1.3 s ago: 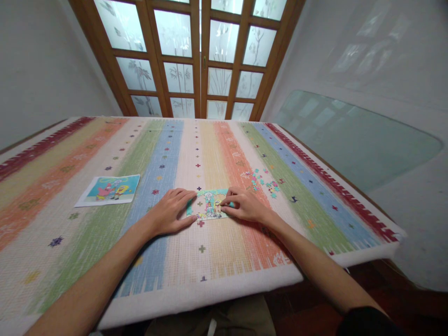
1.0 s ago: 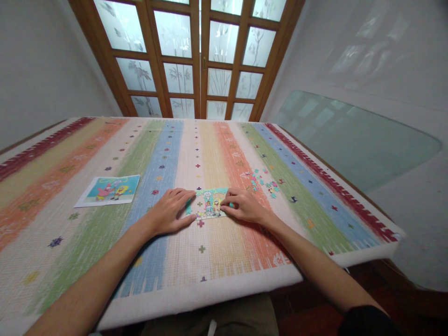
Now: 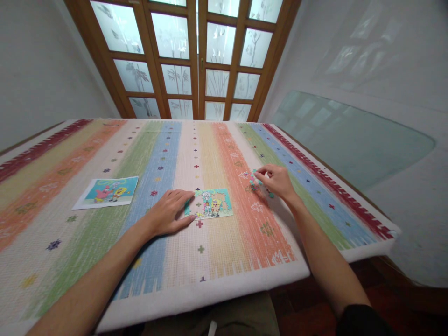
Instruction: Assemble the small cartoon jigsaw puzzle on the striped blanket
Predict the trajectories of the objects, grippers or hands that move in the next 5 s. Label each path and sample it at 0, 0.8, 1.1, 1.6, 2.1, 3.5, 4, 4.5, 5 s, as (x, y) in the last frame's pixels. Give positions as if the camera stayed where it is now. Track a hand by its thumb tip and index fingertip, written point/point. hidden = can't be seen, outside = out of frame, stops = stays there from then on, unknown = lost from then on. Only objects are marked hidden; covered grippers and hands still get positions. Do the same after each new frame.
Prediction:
small turquoise jigsaw piece: (266, 186) (266, 186) (260, 181) (236, 199) (232, 202) (224, 204) stops
right hand: (255, 174)/(256, 177) (266, 187)/(269, 188) (259, 183)/(258, 181) (236, 199)/(233, 200) (234, 200)/(230, 201) (225, 206)/(226, 208) (226, 206)/(227, 208) (230, 199)/(230, 202) (269, 189)/(270, 191)

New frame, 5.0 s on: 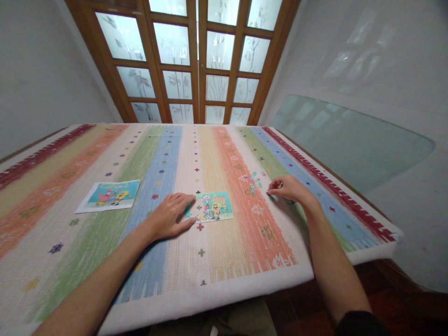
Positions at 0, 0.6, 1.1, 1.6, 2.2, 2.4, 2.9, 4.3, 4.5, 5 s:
small patterned jigsaw piece: (268, 192) (263, 191) (220, 206) (214, 209) stops
right hand: (269, 192)/(269, 193) (264, 191)/(264, 192) (221, 208)/(220, 209) (218, 209)/(216, 212) stops

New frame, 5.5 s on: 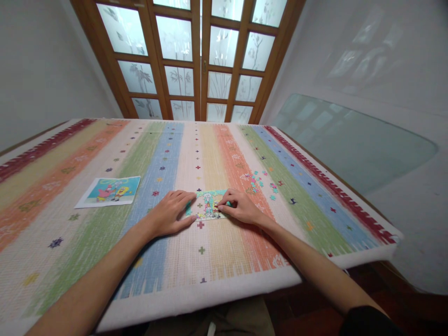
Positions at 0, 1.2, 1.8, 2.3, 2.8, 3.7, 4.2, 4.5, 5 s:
small turquoise jigsaw piece: (272, 185) (272, 185) (272, 182) (263, 184) (258, 185) (225, 199) stops
right hand: (220, 207)/(218, 209) (276, 188)/(275, 189) (272, 181)/(273, 184) (262, 184)/(262, 184) (258, 182)/(260, 184) (225, 203)/(224, 202) (226, 203)/(224, 204) (228, 197)/(226, 199) (266, 178)/(258, 176)

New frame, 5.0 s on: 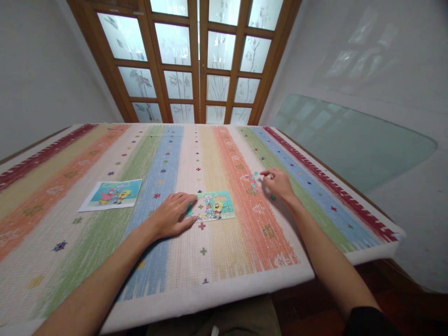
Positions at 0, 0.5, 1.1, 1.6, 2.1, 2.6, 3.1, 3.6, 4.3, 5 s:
right hand: (265, 178)/(258, 176) (262, 180)/(257, 179) (261, 182)/(258, 183) (261, 183)/(261, 184) (261, 180)/(257, 180) (248, 177)/(245, 178) (248, 177)/(247, 179) (266, 176)/(263, 177) (255, 185)/(249, 182) (254, 187)/(253, 188)

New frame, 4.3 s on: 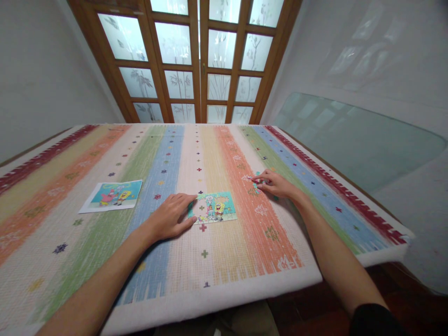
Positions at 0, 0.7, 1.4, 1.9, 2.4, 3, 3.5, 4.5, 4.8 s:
small teal jigsaw piece: (255, 189) (256, 188) (255, 189) (249, 190) (224, 199) stops
right hand: (257, 185)/(251, 182) (256, 187)/(255, 188) (254, 190)/(258, 188) (250, 190)/(254, 191) (229, 201)/(223, 205) (226, 204)/(224, 203) (225, 200)/(222, 201) (223, 200)/(220, 201) (229, 193)/(227, 195)

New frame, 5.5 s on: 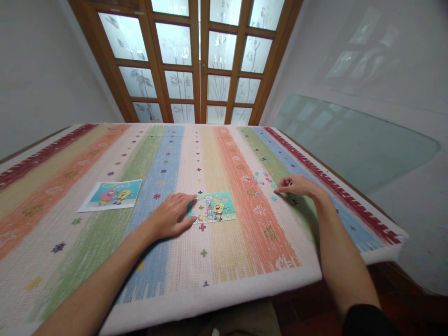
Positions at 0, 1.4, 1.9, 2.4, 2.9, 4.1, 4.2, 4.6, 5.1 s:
small turquoise jigsaw piece: (277, 191) (242, 189) (217, 198) (216, 200) (216, 200) hidden hidden hidden hidden
right hand: (274, 191)/(282, 191) (244, 191)/(246, 190) (219, 201)/(217, 201) (219, 201)/(218, 203) (223, 200)/(216, 202) (218, 212)/(213, 199) stops

